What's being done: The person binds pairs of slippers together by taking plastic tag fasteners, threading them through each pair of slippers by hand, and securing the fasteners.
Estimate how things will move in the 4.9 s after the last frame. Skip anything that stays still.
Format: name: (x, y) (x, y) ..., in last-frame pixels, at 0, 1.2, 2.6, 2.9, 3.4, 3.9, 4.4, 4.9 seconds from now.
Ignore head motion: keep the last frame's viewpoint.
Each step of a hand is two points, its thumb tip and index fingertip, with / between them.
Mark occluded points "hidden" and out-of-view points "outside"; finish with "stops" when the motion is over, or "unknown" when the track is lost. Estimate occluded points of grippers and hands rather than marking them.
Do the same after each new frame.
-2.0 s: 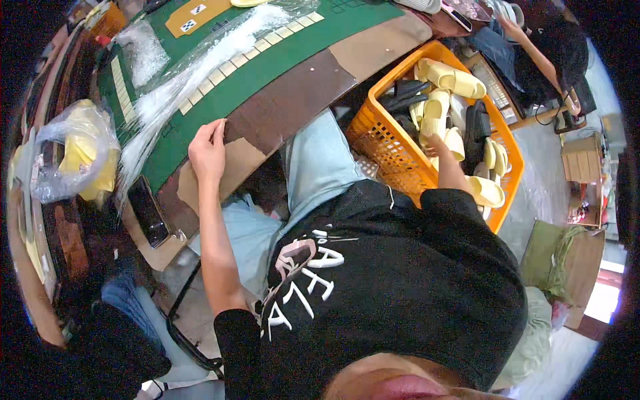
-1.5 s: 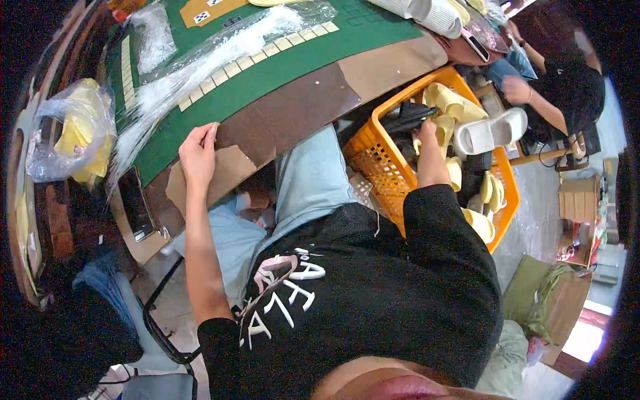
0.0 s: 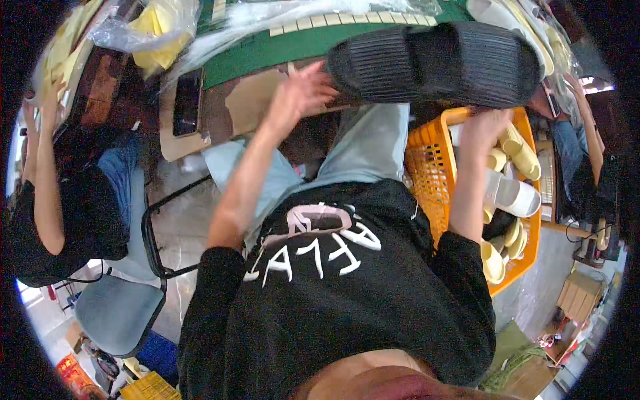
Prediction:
black ribbed slipper: (432, 65) (253, 53) (279, 32) stops
thin translucent plastic tag fastener: hidden hidden (172, 83) (181, 77) (167, 102) (161, 128) (161, 138) (155, 149)
left hand: (300, 66)/(323, 63) outside (170, 97)/(168, 94) (166, 79)/(157, 85) (145, 86)/(142, 84) (140, 142)/(138, 145) (135, 161)/(138, 154) (130, 179)/(127, 164)
right hand: (496, 97)/(499, 85) (403, 70)/(406, 66) stops

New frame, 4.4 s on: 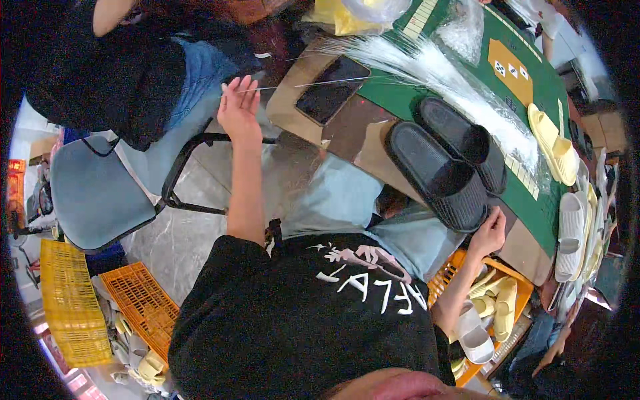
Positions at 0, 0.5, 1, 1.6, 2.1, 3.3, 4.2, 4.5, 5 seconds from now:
thin translucent plastic tag fastener: (270, 88) (254, 91) (174, 123) (266, 111) (214, 128) (263, 118) (203, 114) (401, 153) (463, 177)
left hand: (228, 86)/(236, 81) (209, 98)/(215, 80) (160, 114)/(170, 103) (254, 83)/(260, 82) (211, 117)/(213, 117) (255, 111)/(260, 112) (199, 125)/(201, 116) (388, 149)/(395, 148) (447, 185)/(452, 182)
right hand: (496, 209)/(497, 207) (495, 209)/(496, 208) (496, 208)/(497, 208) (412, 112)/(411, 99) (406, 90)/(407, 90) (398, 80)/(399, 74) (432, 93)/(432, 83) (490, 196)/(492, 192) (467, 221)/(469, 214)

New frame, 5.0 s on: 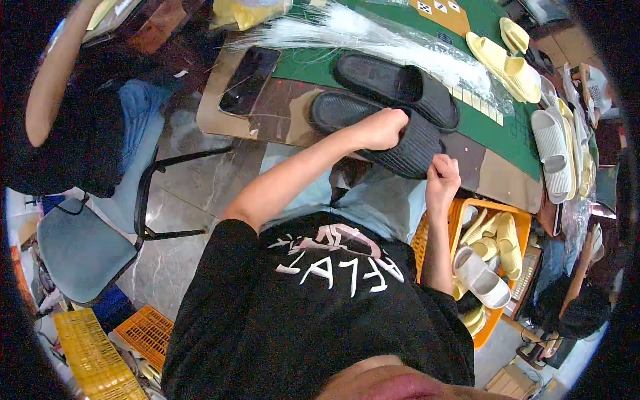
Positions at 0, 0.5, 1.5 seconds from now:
thin translucent plastic tag fastener: (410, 122) (431, 151) (455, 118)
left hand: (394, 135)/(400, 132) (394, 134)/(398, 132) (389, 84)/(386, 84)
right hand: (430, 166)/(429, 158) (432, 161)/(434, 158) (461, 117)/(461, 118)

